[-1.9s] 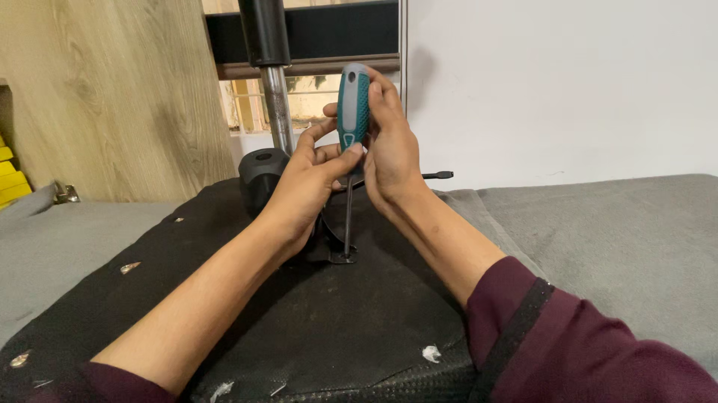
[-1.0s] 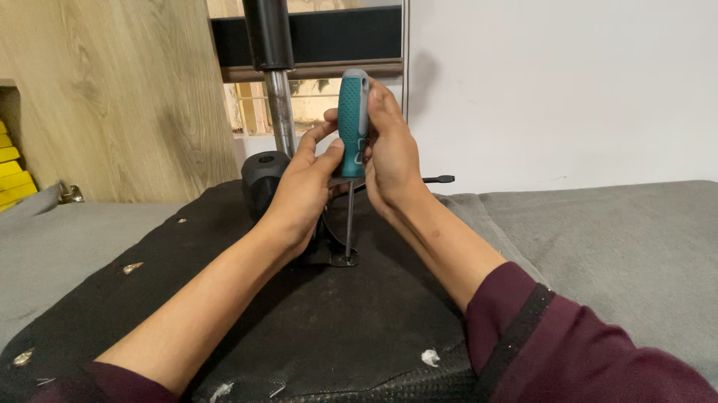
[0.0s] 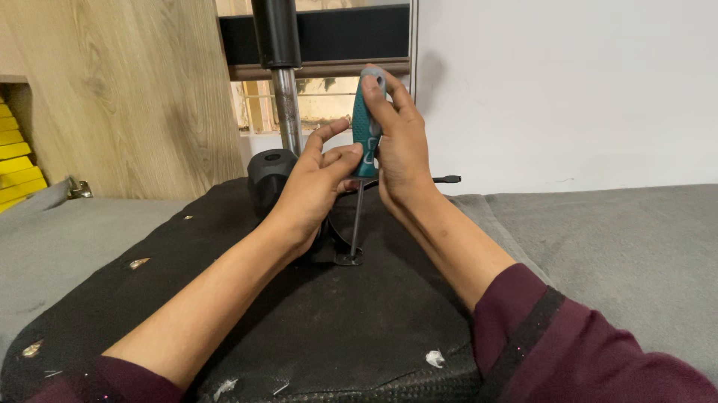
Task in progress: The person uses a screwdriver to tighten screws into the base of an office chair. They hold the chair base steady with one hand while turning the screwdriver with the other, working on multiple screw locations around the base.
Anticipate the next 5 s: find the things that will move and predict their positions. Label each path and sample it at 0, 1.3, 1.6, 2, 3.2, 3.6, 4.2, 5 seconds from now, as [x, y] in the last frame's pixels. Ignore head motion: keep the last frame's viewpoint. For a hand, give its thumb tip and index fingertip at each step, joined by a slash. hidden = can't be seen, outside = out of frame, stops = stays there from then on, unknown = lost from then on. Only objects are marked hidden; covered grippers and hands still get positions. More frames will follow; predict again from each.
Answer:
right hand: [371, 77]/[360, 70] [378, 78]/[369, 63] [366, 92]/[365, 75] [359, 88]/[364, 64] [385, 76]/[369, 72] [399, 76]/[370, 63] [378, 80]/[360, 65] [390, 82]/[369, 69]

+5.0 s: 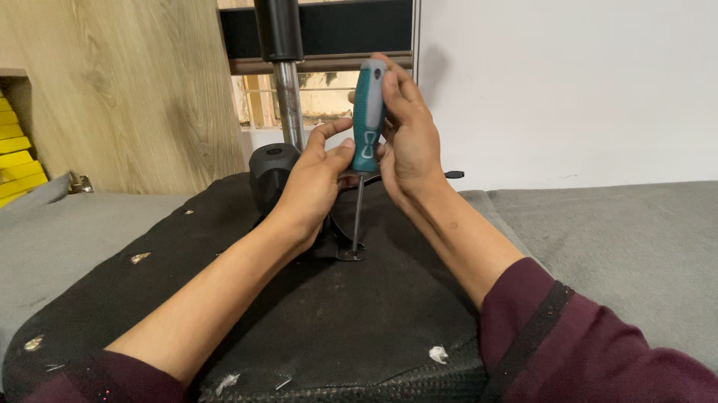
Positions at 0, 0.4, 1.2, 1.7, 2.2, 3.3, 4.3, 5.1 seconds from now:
left hand: [351, 137]/[354, 123] [351, 134]/[358, 124] [359, 140]/[346, 122] [357, 139]/[354, 122] [360, 149]/[350, 125] [358, 144]/[354, 124] [358, 141]/[351, 126] [347, 134]/[354, 129]
right hand: [394, 75]/[372, 62] [400, 74]/[373, 62] [398, 78]/[379, 57] [404, 70]/[376, 59] [396, 73]/[372, 80] [397, 76]/[375, 60] [376, 79]/[363, 73] [370, 86]/[364, 68]

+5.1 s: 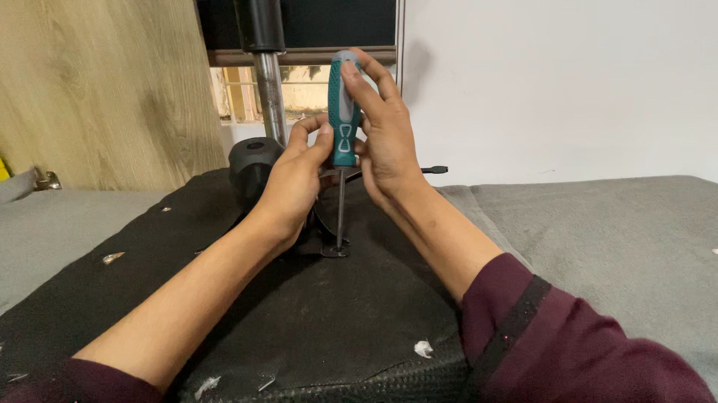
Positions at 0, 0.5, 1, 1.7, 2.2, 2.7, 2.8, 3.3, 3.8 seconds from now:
left hand: [331, 128]/[338, 123] [344, 136]/[338, 126] [341, 140]/[337, 126] [342, 145]/[332, 118] [338, 141]/[327, 119] [328, 128]/[344, 114] [334, 128]/[347, 115] [334, 132]/[345, 114] [335, 134]/[352, 121]
right hand: [354, 79]/[348, 61] [358, 81]/[347, 65] [373, 78]/[357, 62] [382, 78]/[347, 91] [371, 82]/[350, 87] [344, 75]/[344, 46] [335, 73]/[351, 48] [376, 64]/[362, 47] [366, 57]/[363, 36]

